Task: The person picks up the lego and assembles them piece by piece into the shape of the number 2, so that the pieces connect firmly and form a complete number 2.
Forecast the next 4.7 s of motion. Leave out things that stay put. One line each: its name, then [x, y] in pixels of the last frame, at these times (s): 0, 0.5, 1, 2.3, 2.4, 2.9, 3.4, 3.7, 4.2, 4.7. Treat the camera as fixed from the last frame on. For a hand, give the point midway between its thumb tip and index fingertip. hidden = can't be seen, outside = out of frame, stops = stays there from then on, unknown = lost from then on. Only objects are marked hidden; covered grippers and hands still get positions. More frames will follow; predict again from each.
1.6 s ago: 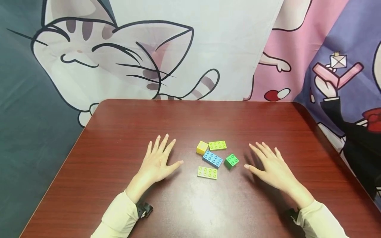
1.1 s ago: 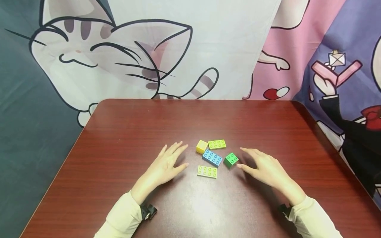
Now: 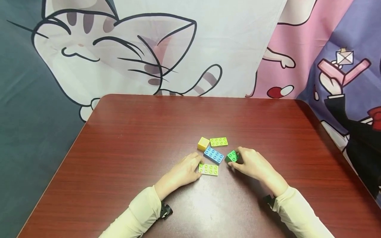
green square lego brick: [232, 157] [232, 158] [230, 159] [209, 163] [209, 163] [206, 164] stops
right hand: [234, 161] [234, 161] [232, 162] [210, 166] [210, 166] [208, 167] [208, 168] [206, 167] stops

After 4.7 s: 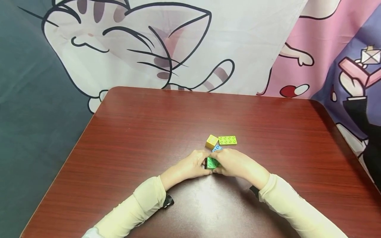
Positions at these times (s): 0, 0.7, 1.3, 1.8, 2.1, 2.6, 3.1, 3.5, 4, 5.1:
blue rectangular lego brick: [217, 148] [217, 148] [217, 148] [217, 148] [217, 148] [217, 148] [217, 148] [225, 157] [225, 157] [229, 157]
right hand: [214, 167] [214, 168] [213, 168] [213, 170] [217, 163] [223, 155] [225, 156] [223, 155] [223, 155] [227, 152]

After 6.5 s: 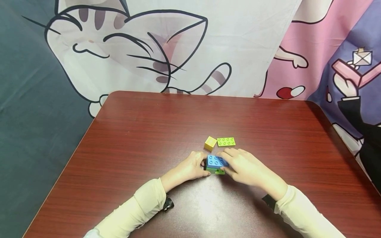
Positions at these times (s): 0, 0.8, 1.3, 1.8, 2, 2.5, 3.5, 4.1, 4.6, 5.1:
right hand: [220, 164] [221, 164] [220, 165] [221, 166] [220, 166] [221, 166] [219, 165] [218, 146] [213, 143] [209, 146]

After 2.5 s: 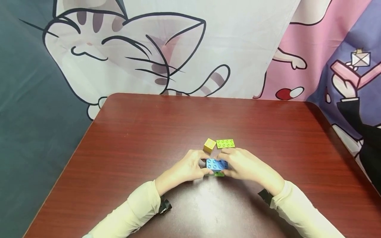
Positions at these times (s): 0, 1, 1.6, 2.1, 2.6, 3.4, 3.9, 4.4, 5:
yellow square lego brick: [210, 145] [210, 145] [210, 145] [210, 145] [210, 146] [210, 146] [213, 147] [219, 146] [228, 155]
right hand: [220, 169] [218, 167] [217, 148] [212, 145] [208, 148] [210, 148] [212, 148] [219, 147] [229, 156]

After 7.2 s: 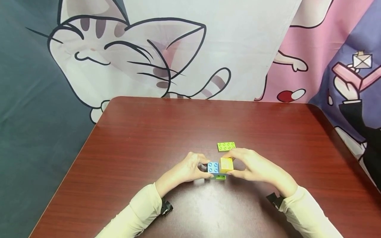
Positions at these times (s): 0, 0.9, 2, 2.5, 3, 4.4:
right hand: [226, 168] [227, 168] [230, 159] [231, 144] [232, 143] [229, 149]

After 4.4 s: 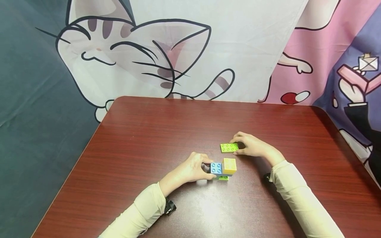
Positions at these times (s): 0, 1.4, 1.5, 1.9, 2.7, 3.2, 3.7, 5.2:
lime green flat lego plate: [229, 147] [232, 146] [231, 145] [225, 143] [224, 154] [225, 160] [226, 162] [225, 158]
right hand: [232, 150] [234, 148] [233, 148] [229, 148] [226, 158] [228, 164] [228, 167] [227, 163]

